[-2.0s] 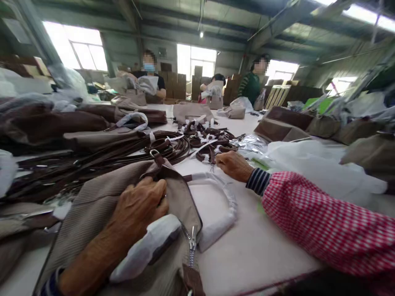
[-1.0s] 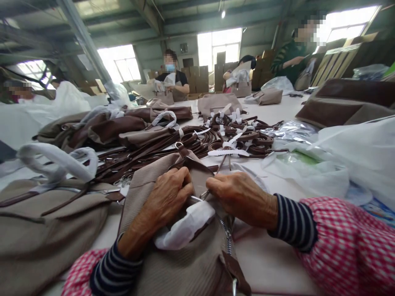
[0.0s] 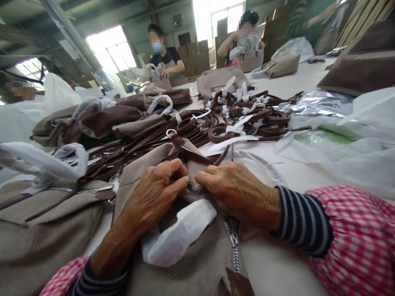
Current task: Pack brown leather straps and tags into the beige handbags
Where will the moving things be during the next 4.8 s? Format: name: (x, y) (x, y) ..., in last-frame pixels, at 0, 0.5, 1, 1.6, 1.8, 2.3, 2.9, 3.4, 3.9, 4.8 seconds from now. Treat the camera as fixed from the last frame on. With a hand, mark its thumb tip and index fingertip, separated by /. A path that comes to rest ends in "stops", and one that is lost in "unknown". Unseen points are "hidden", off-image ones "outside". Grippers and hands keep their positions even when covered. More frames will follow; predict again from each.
left hand: (187, 178)/(185, 185) (186, 179)/(185, 185) (187, 179)/(186, 184) (185, 177)/(184, 182) (186, 178)/(184, 184) (186, 178)/(184, 183) (188, 176)/(190, 181) (183, 184)/(194, 180) (193, 182)/(193, 184) (186, 175)/(185, 182)
right hand: (206, 185)/(206, 189) (209, 186)/(205, 188) (209, 186)/(205, 188) (211, 185)/(204, 187) (214, 186)/(206, 187) (209, 183)/(203, 185) (206, 182)/(199, 182) (206, 182)/(202, 185) (212, 181)/(209, 188) (207, 184)/(207, 189)

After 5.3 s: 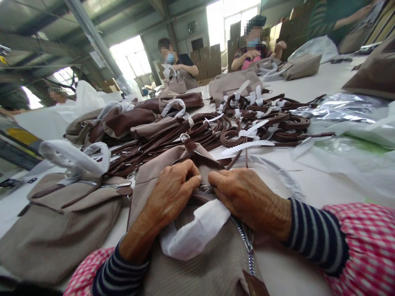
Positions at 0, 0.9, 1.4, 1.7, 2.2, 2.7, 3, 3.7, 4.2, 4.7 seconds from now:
beige ribbed handbag with wrapped handles: (194, 226) (191, 233) (186, 240) (188, 237) (183, 239) (184, 240) (184, 242) (186, 242) (187, 235) (180, 229)
brown leather tag with metal clasp: (225, 171) (212, 178) (190, 178) (193, 184) (208, 181) (190, 188) (183, 190) (190, 194) (194, 193) (232, 180)
left hand: (199, 176)/(198, 184) (195, 181)/(196, 174) (193, 170)/(188, 168) (204, 183)/(212, 180) (204, 177)/(206, 182) (204, 177)/(206, 181) (205, 176)/(208, 181) (207, 179)/(209, 186) (203, 180)/(205, 186) (203, 188)/(213, 185)
right hand: (217, 186)/(218, 192) (222, 184)/(212, 176) (202, 181)/(198, 186) (202, 180)/(211, 183) (252, 173)/(260, 183) (211, 148)/(225, 153) (207, 167)/(213, 174) (203, 174)/(214, 186) (204, 177)/(214, 189) (251, 141)/(249, 147)

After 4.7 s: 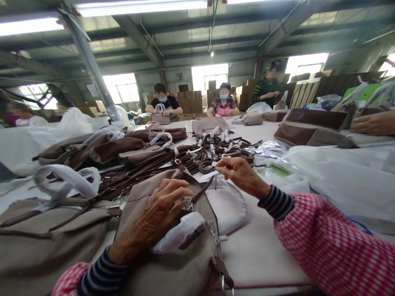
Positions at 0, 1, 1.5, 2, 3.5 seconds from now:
beige ribbed handbag with wrapped handles: (168, 234) (163, 236) (165, 242) (166, 245) (163, 248)
brown leather tag with metal clasp: (202, 191) (204, 199) stops
coiled brown leather strap: (210, 165) (210, 167) (206, 161) (225, 168) hidden
left hand: (186, 202)/(193, 200) (174, 219)/(178, 230) (175, 212)/(182, 218) (171, 208)/(178, 217) (164, 193)/(165, 208)
right hand: (216, 169)/(216, 174) (234, 171)/(217, 170) (217, 169)/(211, 169) (238, 173)/(236, 178) unknown

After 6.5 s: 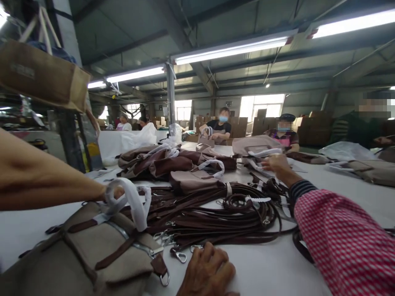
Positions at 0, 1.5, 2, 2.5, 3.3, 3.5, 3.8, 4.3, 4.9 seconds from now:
beige ribbed handbag with wrapped handles: (258, 150) hidden (265, 158) stops
beige ribbed handbag with wrapped handles: (194, 179) (287, 183) outside outside outside outside outside outside outside
left hand: outside/(227, 273) (210, 253)/(202, 214) unknown
right hand: (258, 154)/(258, 152) outside (268, 222)/(271, 233) outside outside outside outside outside unknown

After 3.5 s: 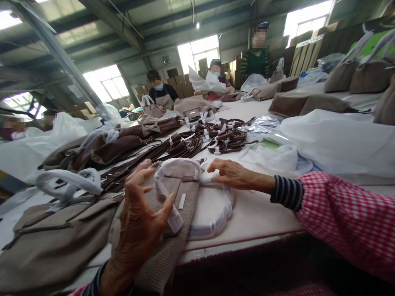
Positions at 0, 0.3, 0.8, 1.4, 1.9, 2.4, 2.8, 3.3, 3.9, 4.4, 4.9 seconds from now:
beige ribbed handbag with wrapped handles: (159, 214) (163, 217) (168, 218) (162, 221) (167, 199) (171, 179) (164, 211) (155, 220) (153, 226) stops
left hand: (171, 195)/(158, 171) (170, 186)/(179, 181) (177, 171)/(173, 178) (172, 173)/(176, 169) unknown
right hand: (213, 178)/(208, 174) (204, 171)/(203, 172) (203, 168)/(205, 172) (194, 224)/(196, 229) unknown

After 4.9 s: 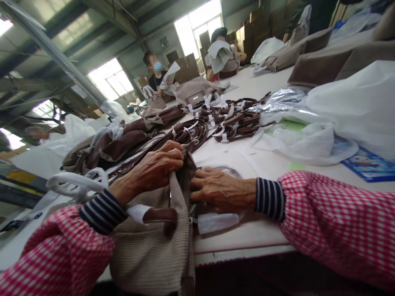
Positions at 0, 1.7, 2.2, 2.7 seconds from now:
beige ribbed handbag with wrapped handles: (157, 226) hidden hidden (168, 223)

